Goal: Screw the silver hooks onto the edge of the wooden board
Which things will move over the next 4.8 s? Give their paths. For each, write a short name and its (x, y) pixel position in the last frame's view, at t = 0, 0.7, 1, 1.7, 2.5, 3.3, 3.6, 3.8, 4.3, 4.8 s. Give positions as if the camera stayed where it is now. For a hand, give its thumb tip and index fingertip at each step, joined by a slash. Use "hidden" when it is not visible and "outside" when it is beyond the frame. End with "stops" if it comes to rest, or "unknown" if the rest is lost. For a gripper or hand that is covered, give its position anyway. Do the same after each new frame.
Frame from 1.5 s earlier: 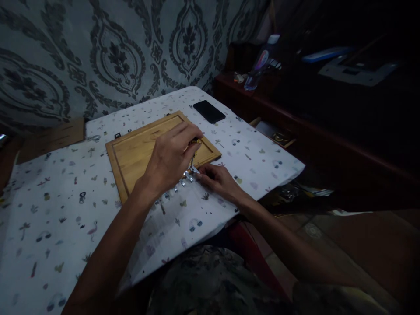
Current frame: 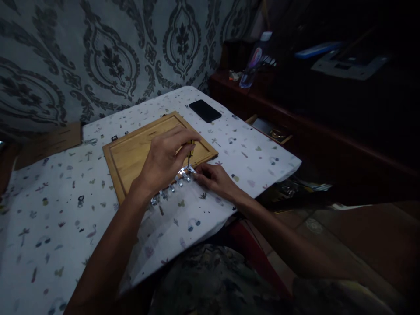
left hand: (192, 144)/(201, 143) (195, 147)/(201, 140) (191, 143)/(198, 137) (187, 141)/(194, 135) (190, 144)/(190, 144) (193, 143)/(191, 146) (193, 146)/(200, 138) (192, 142)/(198, 138) (195, 113)/(203, 134) (223, 125)/(216, 145)

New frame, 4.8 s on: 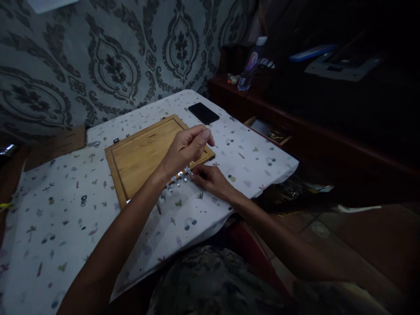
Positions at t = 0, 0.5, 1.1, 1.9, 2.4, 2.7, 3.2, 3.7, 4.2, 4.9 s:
yellow and black screwdriver: (180, 156) (180, 157) (176, 148) (179, 150) stops
left hand: (212, 128)/(208, 146) (186, 159)/(189, 143) (181, 147)/(179, 138) (187, 150)/(180, 143) (187, 150)/(180, 143) (189, 150)/(181, 146) (186, 153)/(186, 146) (185, 148)/(184, 139) (185, 146)/(188, 136) (189, 149)/(184, 140)

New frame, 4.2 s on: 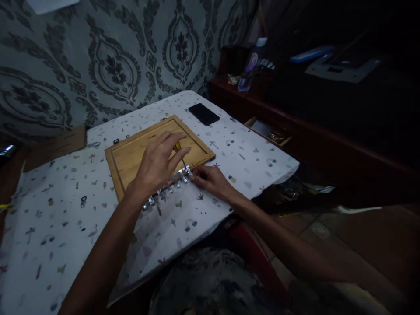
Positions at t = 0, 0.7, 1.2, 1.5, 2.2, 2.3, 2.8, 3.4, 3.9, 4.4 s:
yellow and black screwdriver: (179, 151) (181, 150) (175, 153) (176, 154) (176, 153) (176, 152) (182, 150) (189, 152) (188, 155) (186, 154)
left hand: (186, 147)/(189, 137) (189, 150)/(185, 141) (183, 151)/(177, 148) (185, 151)/(180, 150) (183, 151)/(184, 141) (183, 151)/(185, 140) (187, 151)/(191, 139) (193, 154)/(200, 142) (193, 156)/(192, 156) (191, 155)/(185, 160)
right hand: (190, 176)/(194, 181) (190, 176)/(194, 180) (189, 175)/(196, 182) (189, 176)/(196, 182) (188, 176)/(196, 181) (187, 176)/(197, 182) (188, 176)/(197, 182) (189, 177)/(195, 182) (189, 176)/(196, 180) (184, 162)/(182, 152)

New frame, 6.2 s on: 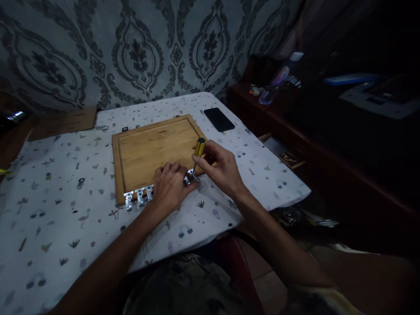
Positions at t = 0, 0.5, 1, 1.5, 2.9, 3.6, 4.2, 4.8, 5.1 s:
yellow and black screwdriver: (198, 153) (197, 163) (195, 160) (191, 162) (193, 165) (185, 164) (189, 162) (186, 164) (183, 167)
right hand: (191, 156)/(195, 153) (207, 131)/(212, 150) (215, 121)/(209, 147) (205, 119)/(200, 147) (207, 122)/(212, 153) (189, 125)/(204, 155) (194, 132)/(198, 155) (185, 126)/(205, 153) (187, 125)/(201, 158)

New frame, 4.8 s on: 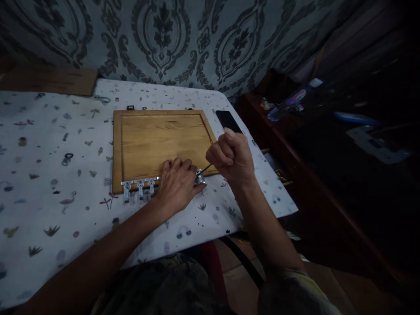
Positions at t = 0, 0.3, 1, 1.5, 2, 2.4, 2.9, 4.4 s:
right hand: (229, 123)/(232, 158) (237, 123)/(229, 162) (234, 124)/(230, 162) (234, 126)/(230, 162) (240, 127)/(228, 164) (223, 137)/(210, 148) (213, 129)/(222, 160) (235, 126)/(227, 161)

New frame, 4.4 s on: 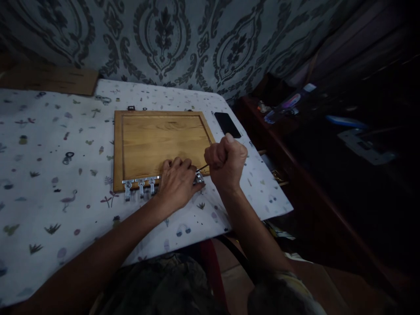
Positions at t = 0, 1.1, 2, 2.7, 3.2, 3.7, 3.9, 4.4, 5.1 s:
yellow and black screwdriver: (207, 165) (226, 158) (252, 169) (247, 169) (254, 174) (259, 172) (258, 175) (234, 161) (246, 167)
left hand: (202, 183)/(193, 176) (203, 184)/(193, 175) (206, 184)/(198, 172) (207, 184)/(200, 172) (207, 183)/(201, 172) (204, 182)/(196, 171) (205, 183)/(197, 172) (203, 181)/(194, 175) (205, 182)/(197, 171)
right hand: (234, 127)/(226, 161) (239, 138)/(222, 146) (259, 128)/(254, 153) (248, 132)/(254, 155) (260, 140)/(252, 163) (270, 157)/(250, 170) (267, 160)/(251, 172) (243, 124)/(234, 163) (263, 146)/(231, 159)

